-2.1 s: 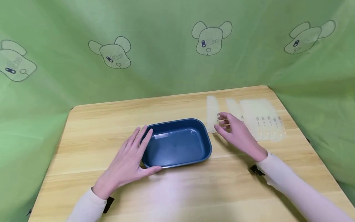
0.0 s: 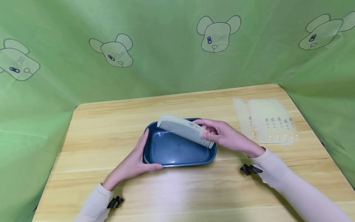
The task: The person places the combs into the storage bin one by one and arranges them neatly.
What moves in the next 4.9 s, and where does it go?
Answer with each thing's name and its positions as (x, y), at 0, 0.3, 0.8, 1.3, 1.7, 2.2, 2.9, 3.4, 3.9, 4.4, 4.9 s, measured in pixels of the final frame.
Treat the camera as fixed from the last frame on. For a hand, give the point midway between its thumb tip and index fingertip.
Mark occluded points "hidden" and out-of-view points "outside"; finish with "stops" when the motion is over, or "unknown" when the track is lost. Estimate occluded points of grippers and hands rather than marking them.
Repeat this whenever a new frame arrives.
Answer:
pale translucent comb: (186, 131) (181, 140) (181, 148) (180, 154) stops
right hand: (206, 129) (200, 136) (197, 144) (197, 147) (198, 147) (198, 149) (203, 133) (223, 119) (242, 114) (252, 116) (253, 120)

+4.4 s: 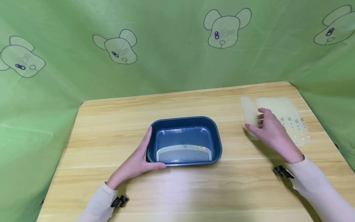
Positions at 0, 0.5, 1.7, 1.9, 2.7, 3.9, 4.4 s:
pale translucent comb: (250, 116) (250, 117) (237, 111) (228, 112) (200, 126) (183, 149) (184, 152)
right hand: (260, 116) (261, 119) (253, 111) (247, 113) (220, 123) (200, 142) (200, 146)

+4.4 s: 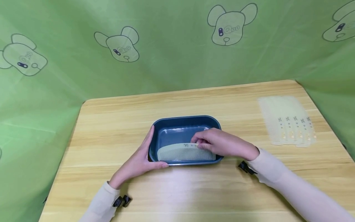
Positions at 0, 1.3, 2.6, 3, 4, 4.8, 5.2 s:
right hand: (203, 145) (203, 141) (253, 119) (266, 120) (280, 123) (282, 117) (280, 116)

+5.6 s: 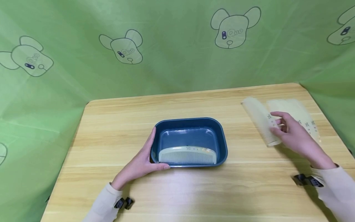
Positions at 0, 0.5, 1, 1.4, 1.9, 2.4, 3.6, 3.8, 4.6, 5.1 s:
pale translucent comb: (262, 121) (252, 121) (246, 118) (237, 122) (225, 126) (209, 132) (190, 149) (189, 150) (189, 154) (187, 155)
right hand: (278, 120) (269, 121) (264, 119) (256, 121) (246, 124) (229, 129) (207, 142) (206, 143) (207, 147) (206, 149)

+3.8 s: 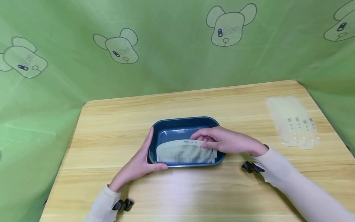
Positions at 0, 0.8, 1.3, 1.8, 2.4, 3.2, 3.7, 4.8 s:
right hand: (204, 142) (205, 146) (205, 148) (203, 146) (210, 135) (235, 127) (251, 124) (279, 126)

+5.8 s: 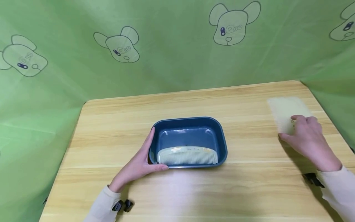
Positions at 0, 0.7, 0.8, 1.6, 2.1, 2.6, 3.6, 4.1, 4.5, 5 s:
pale translucent comb: (282, 118) (281, 116) (279, 116) (273, 115) (268, 115) (257, 118) (229, 130) (216, 137) (206, 141) (198, 145)
right hand: (296, 126) (299, 123) (299, 121) (290, 116) (285, 116) (277, 118) (252, 127) (237, 131) (228, 135) (219, 140)

